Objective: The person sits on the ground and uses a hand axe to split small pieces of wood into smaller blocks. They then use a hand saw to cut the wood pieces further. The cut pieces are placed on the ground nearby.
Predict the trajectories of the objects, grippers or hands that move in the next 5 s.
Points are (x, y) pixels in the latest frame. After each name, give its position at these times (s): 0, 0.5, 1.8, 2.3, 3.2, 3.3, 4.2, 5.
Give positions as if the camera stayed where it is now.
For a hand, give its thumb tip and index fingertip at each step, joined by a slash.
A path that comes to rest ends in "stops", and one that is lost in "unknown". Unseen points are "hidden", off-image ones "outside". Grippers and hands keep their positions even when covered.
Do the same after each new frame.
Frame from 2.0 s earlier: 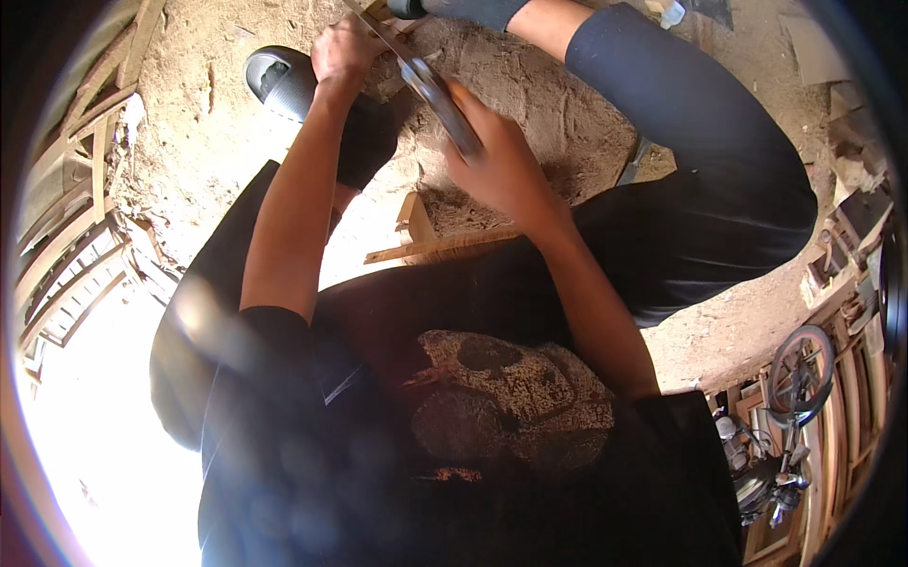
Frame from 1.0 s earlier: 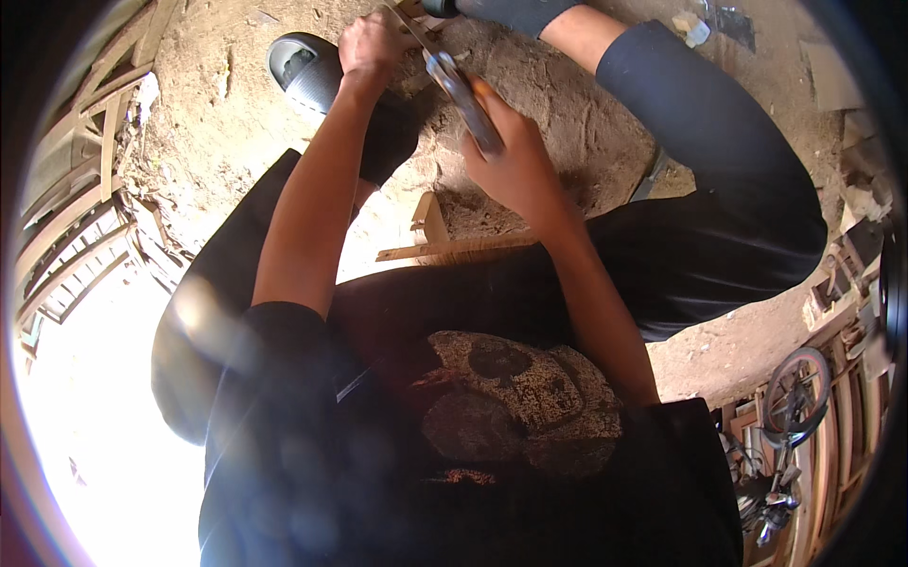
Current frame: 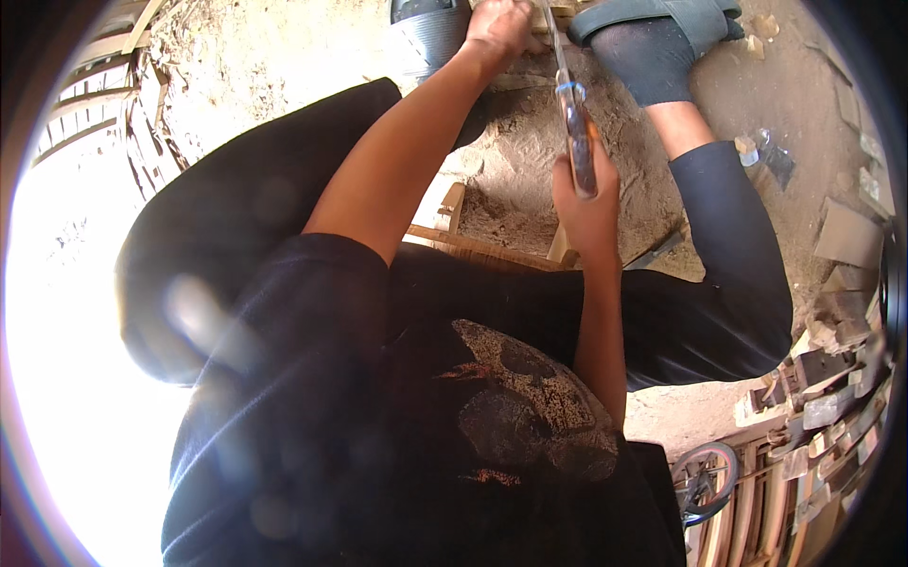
hand saw with dark handle: (565, 78) (575, 138) (583, 247) (592, 172) (577, 149) (584, 197) (576, 115) (594, 211)
small wood block: (543, 11) (556, 29) (531, 18) (530, 12) (523, 12) (527, 11) outside (536, 13)
left hand: (528, 43)/(519, 20) (544, 40)/(526, 19) (532, 36)/(510, 10) (535, 40)/(508, 13) (527, 37)/(501, 15) (527, 34)/(499, 10) (521, 12)/outside (539, 39)/(510, 5)
right hand: (567, 180)/(572, 141) (573, 202)/(586, 163) (565, 340)/(594, 288) (567, 273)/(610, 217) (560, 263)/(596, 203) (555, 316)/(591, 254) (571, 206)/(597, 164) (584, 298)/(623, 247)

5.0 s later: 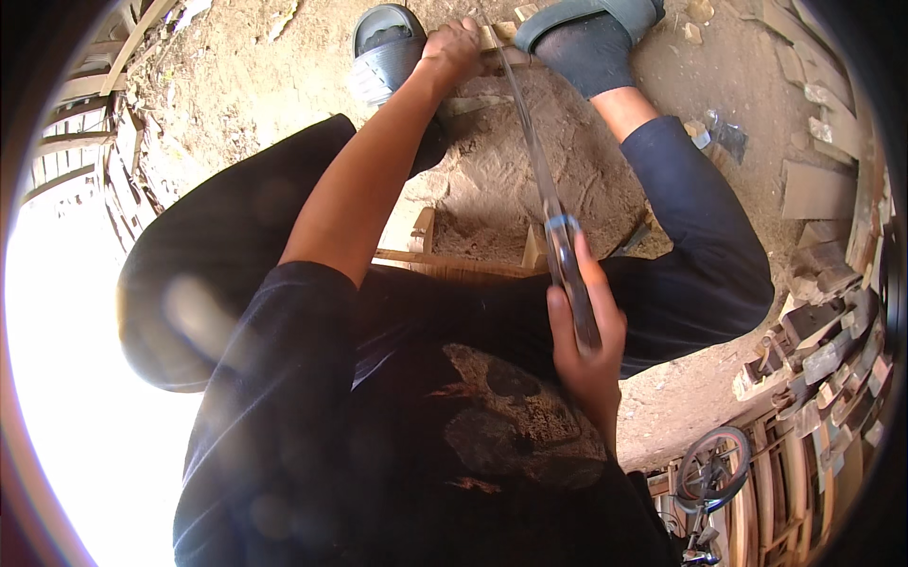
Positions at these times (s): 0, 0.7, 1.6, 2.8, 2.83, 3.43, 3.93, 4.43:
hand saw with dark handle: (552, 204) (550, 197) (551, 174) (534, 222) (537, 222) (536, 178) (537, 203) (532, 168)
right hand: (557, 288)/(585, 232) (549, 279)/(571, 230) (557, 260)/(580, 209) (535, 321)/(570, 259) (537, 327)/(571, 264) (538, 275)/(567, 220) (536, 273)/(567, 220) (526, 256)/(557, 206)

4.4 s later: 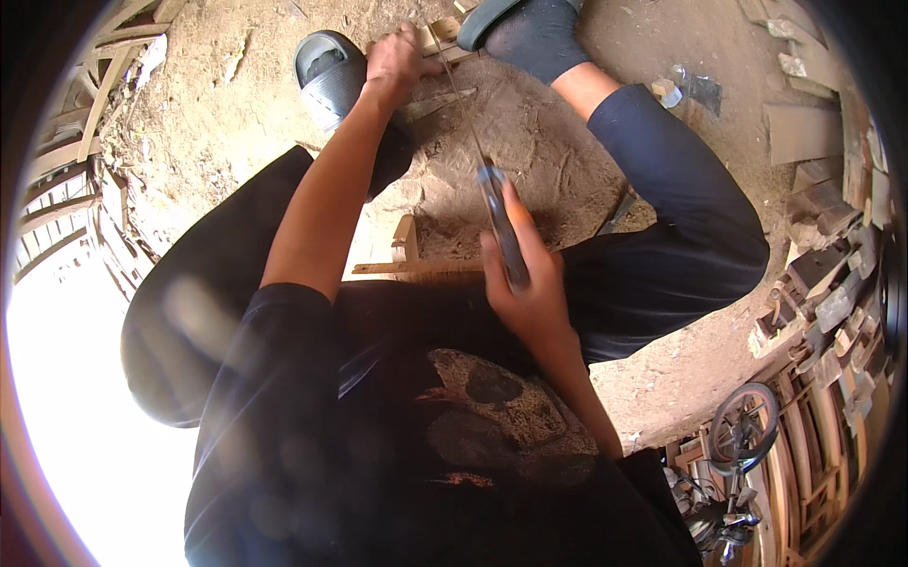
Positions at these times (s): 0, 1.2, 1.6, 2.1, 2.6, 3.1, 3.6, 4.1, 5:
hand saw with dark handle: (484, 160) (458, 68) (450, 52) (442, 59) (468, 101) (454, 56) (455, 97) (454, 92) (440, 53)
small wood block: (424, 40) (444, 39) (449, 40) (452, 37) (449, 38) (445, 40) (428, 45) (423, 43) (431, 40)
right hand: (495, 249)/(516, 193) (485, 142)/(487, 103) (455, 116)/(468, 79) (447, 123)/(468, 75) (480, 154)/(487, 119) (469, 135)/(477, 88) (472, 159)/(481, 109) (463, 152)/(476, 97) (455, 125)/(471, 73)

